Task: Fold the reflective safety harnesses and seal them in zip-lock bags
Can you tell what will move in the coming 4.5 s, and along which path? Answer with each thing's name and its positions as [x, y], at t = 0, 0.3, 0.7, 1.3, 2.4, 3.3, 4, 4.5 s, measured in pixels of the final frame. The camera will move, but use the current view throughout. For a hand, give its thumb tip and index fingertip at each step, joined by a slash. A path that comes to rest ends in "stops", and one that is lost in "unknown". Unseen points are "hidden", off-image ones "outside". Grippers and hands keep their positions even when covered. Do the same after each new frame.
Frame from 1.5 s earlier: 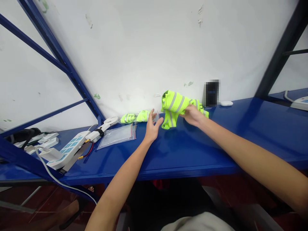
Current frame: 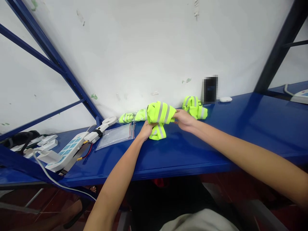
rolled neon yellow reflective harness: [160, 116] [157, 119] [162, 111] [162, 117] [160, 119] [167, 107] [168, 108] [167, 111]
clear zip-lock bag: [116, 136] [116, 136] [116, 136] [116, 136] [116, 136] [114, 136] [147, 125] [146, 125]
left hand: [159, 123]/[160, 118] [151, 119]/[152, 117] [162, 119]/[162, 116] [162, 120]/[165, 120] [162, 126]/[162, 116] [135, 126]/[129, 128] [162, 125]/[160, 132] [160, 128]/[158, 131]
right hand: [166, 118]/[166, 115] [164, 123]/[161, 119] [166, 114]/[164, 106] [168, 118]/[163, 112] [163, 121]/[159, 117] [166, 113]/[166, 103] [168, 113]/[166, 107] [168, 115]/[172, 100]

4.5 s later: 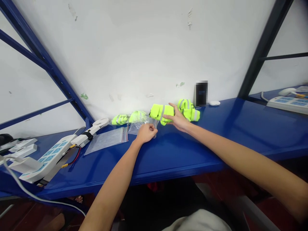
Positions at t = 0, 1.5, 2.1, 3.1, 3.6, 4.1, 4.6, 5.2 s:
rolled neon yellow reflective harness: [162, 113] [161, 120] [163, 118] [161, 120] [159, 123] [157, 122] [160, 121] [164, 116]
clear zip-lock bag: [141, 126] [135, 121] [135, 124] [138, 126] [136, 127] [137, 128] [137, 126] [147, 123]
left hand: [155, 130]/[153, 133] [147, 120]/[149, 117] [157, 127]/[157, 115] [159, 132]/[154, 115] [159, 134]/[153, 114] [158, 136]/[150, 115] [159, 133]/[150, 112] [161, 131]/[149, 111]
right hand: [163, 117]/[167, 103] [165, 120]/[162, 112] [166, 118]/[164, 111] [163, 122]/[162, 110] [162, 125]/[161, 115] [163, 125]/[160, 116] [163, 121]/[164, 114] [170, 113]/[166, 112]

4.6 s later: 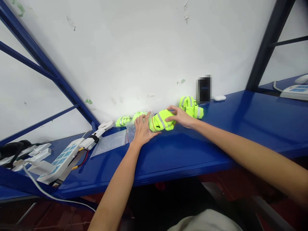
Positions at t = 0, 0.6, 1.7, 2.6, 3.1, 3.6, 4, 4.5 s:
rolled neon yellow reflective harness: [162, 121] [165, 115] [161, 123] [160, 125] [160, 122] [160, 123] stops
clear zip-lock bag: [137, 128] [147, 125] [138, 132] [142, 130] [145, 125] [147, 129] [146, 130] [149, 130]
left hand: [161, 133]/[151, 113] [163, 131]/[150, 111] [167, 134]/[157, 115] [160, 133]/[156, 115] [155, 129]/[154, 116] [163, 131]/[158, 121] [161, 130]/[157, 121] [164, 133]/[161, 123]
right hand: [165, 121]/[166, 113] [171, 112]/[168, 111] [163, 125]/[162, 115] [164, 131]/[158, 124] [163, 125]/[163, 120] [162, 126]/[162, 120] [162, 130]/[160, 121] [162, 128]/[160, 120]

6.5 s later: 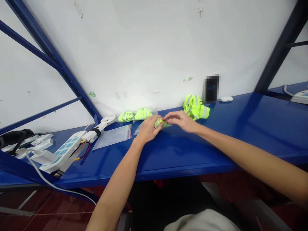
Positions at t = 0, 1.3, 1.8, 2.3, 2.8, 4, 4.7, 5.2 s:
rolled neon yellow reflective harness: [159, 124] [159, 130] [162, 140] [165, 143] stops
clear zip-lock bag: [154, 127] [159, 131] [162, 141] [164, 145] [165, 142] stops
left hand: [163, 124]/[164, 119] [156, 121]/[157, 118] [161, 124]/[156, 128] [165, 126]/[164, 120] [163, 121]/[162, 126] [167, 127]/[166, 128] [164, 124]/[163, 128] [164, 124]/[164, 128]
right hand: [168, 123]/[163, 123] [169, 123]/[174, 128] [167, 126]/[169, 128] [167, 125]/[166, 129] [167, 123]/[166, 125] [167, 127]/[167, 129] [176, 127]/[181, 130] [180, 130]/[187, 133]

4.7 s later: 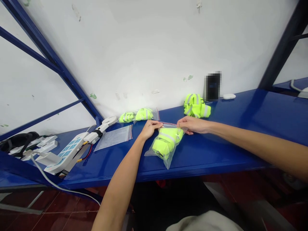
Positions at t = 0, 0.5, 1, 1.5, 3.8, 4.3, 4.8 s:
rolled neon yellow reflective harness: [167, 142] [165, 143] [165, 141] [165, 141] [159, 112] stops
clear zip-lock bag: [166, 143] [164, 144] [164, 141] [163, 143] [158, 113] [162, 112] [162, 112]
neon yellow reflective harness with black buckles: [197, 108] [197, 108] [197, 108] [197, 108] [197, 108] [192, 112] [171, 136]
right hand: [176, 128]/[181, 130] [180, 130]/[187, 133] [180, 126]/[187, 130] [181, 126]/[182, 128] [168, 113]/[171, 110] [201, 112]/[190, 109] [176, 134]/[164, 127]

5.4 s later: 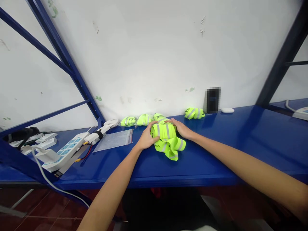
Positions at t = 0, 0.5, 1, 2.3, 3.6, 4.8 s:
neon yellow reflective harness with black buckles: [167, 137] [160, 137] [157, 133] [159, 166] [170, 168] [167, 167]
left hand: [160, 137]/[158, 122] [152, 131]/[151, 124] [151, 127]/[145, 119] [149, 123]/[154, 134] [156, 130]/[153, 124] [156, 124]/[158, 128]
right hand: [172, 118]/[164, 123] [166, 123]/[167, 114] [168, 129]/[159, 114] [165, 134]/[159, 126] [168, 129]/[169, 120] [164, 119]/[164, 115]

